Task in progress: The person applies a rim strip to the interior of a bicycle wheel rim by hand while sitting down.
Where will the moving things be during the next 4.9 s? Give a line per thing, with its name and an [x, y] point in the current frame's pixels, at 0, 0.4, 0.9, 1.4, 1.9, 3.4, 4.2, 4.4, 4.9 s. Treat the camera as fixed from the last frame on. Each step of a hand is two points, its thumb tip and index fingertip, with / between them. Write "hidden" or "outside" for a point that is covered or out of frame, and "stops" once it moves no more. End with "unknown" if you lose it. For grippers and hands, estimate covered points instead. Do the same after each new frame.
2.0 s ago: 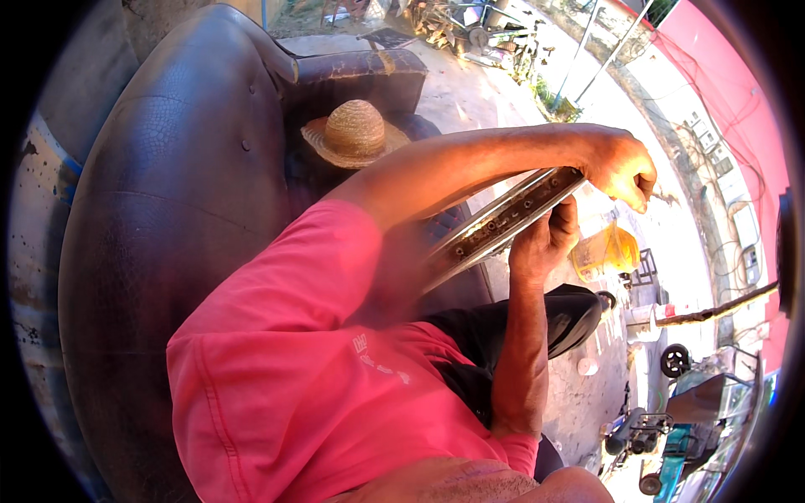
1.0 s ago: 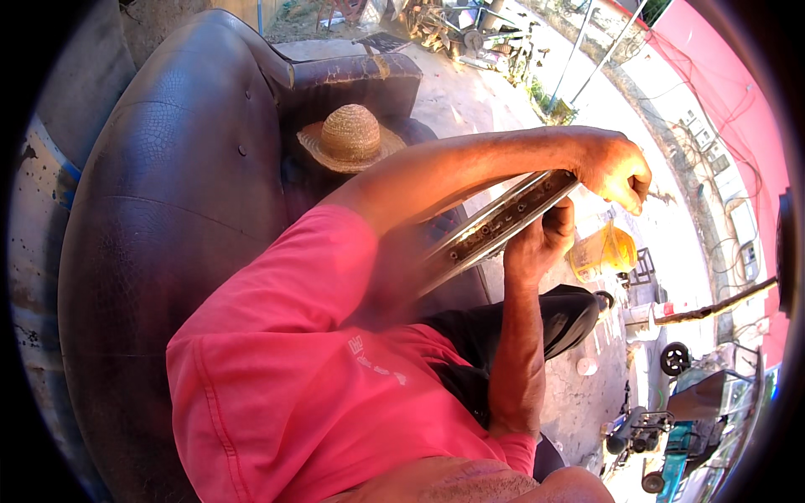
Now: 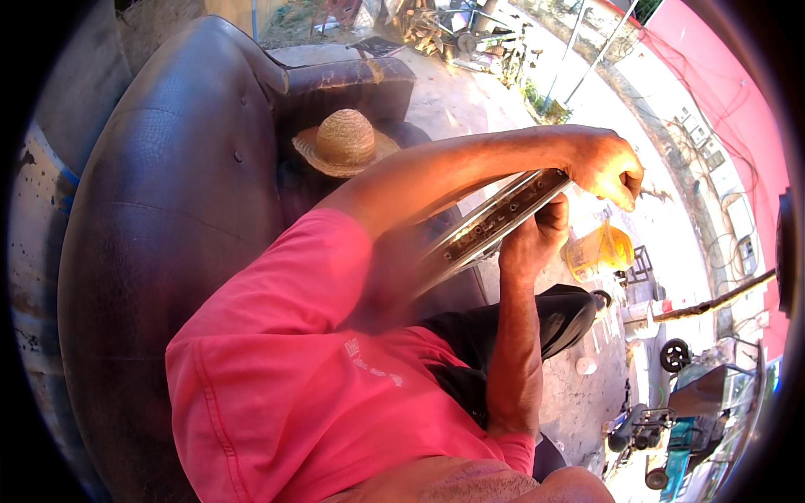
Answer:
spoked metal bicycle wheel: [478, 235] [477, 236] [474, 234] [481, 242] [481, 244] [479, 245] [490, 244] [483, 250] [500, 255]
left hand: [626, 211]/[625, 202] [626, 212]/[625, 203] [624, 206]/[623, 198] [615, 195]/[612, 186] [613, 193]/[615, 185] [547, 186]/[558, 172] [575, 191]/[584, 184] [577, 239]/[581, 228] [555, 216]/[574, 212]
right hand: [525, 190]/[529, 187] [528, 195]/[525, 189] [524, 189]/[517, 183] [519, 189]/[522, 175] [523, 190]/[520, 180] [519, 198]/[514, 187] [514, 198]/[512, 189] [553, 207]/[544, 191] [595, 285]/[573, 285]

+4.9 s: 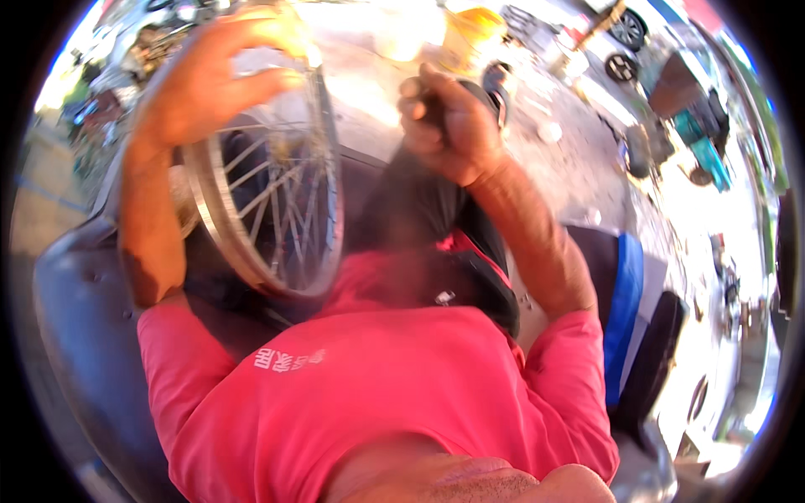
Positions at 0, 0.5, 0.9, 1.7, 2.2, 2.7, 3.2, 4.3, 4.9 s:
spoked metal bicycle wheel: [274, 170] [288, 143] [257, 157] [258, 163] [261, 173] [245, 204] [255, 204] [287, 175] [279, 180]
left hand: [282, 78]/[293, 52] [250, 34]/[265, 22] outside outside [317, 8]/[311, 8] [315, 46]/[322, 33] [327, 35]/[335, 19] [255, 62]/[257, 51] [259, 52]/[256, 46]
right hand: [432, 72]/[409, 95] [534, 268]/[533, 275] [539, 261]/[539, 262] [244, 98]/[244, 82] [255, 90]/[250, 77] [256, 77]/[253, 87] [266, 65]/[268, 85] [287, 62]/[279, 77] [305, 62]/[298, 60]

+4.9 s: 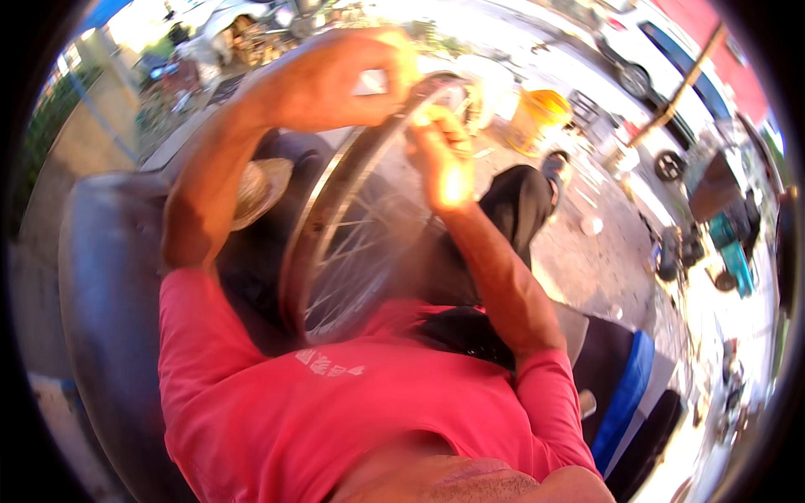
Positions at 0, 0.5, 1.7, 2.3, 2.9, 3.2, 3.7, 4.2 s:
spoked metal bicycle wheel: [371, 214] [376, 211] [345, 219] [346, 217] [347, 219] [348, 218] [350, 214] [360, 214]
left hand: [389, 99]/[388, 92] [386, 61]/[399, 49] [472, 97]/[497, 84] [474, 96]/[507, 90] [476, 102]/[510, 100] [475, 95]/[502, 101] [360, 128]/[371, 113] [362, 122]/[360, 113]
right hand: [417, 119]/[411, 115] [435, 108]/[430, 104] [384, 130]/[374, 122] [385, 127]/[374, 122] [393, 134]/[379, 121] [392, 137]/[383, 117] [378, 134]/[366, 123] [381, 135]/[367, 135]

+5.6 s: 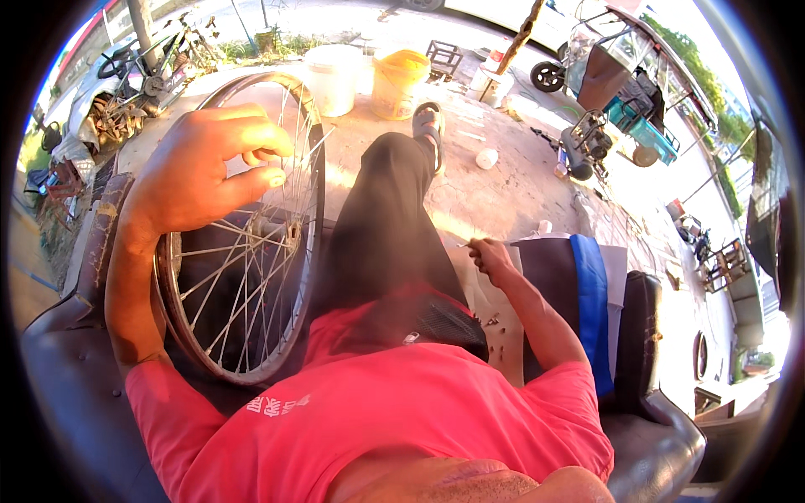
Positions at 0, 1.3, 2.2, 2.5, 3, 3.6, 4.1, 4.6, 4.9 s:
spoked metal bicycle wheel: [245, 229] [249, 229] [241, 236] [243, 236] [245, 234] [243, 235] [234, 246] [241, 241] [243, 224]
left hand: [266, 172]/[274, 152] outside/[321, 26] [314, 1]/[317, 29] [317, 5]/[317, 30] [319, 5]/[319, 31] [314, 20]/[307, 35] [208, 157]/[201, 144] [234, 106]/[236, 95] [232, 75]/[235, 67]
right hand: [470, 238]/[467, 247] [257, 163]/[255, 146] [225, 149]/[222, 140] [237, 141]/[228, 136] [243, 140]/[234, 130] [247, 140]/[235, 142] [238, 147]/[228, 153] [228, 152]/[224, 144] [222, 123]/[230, 115]

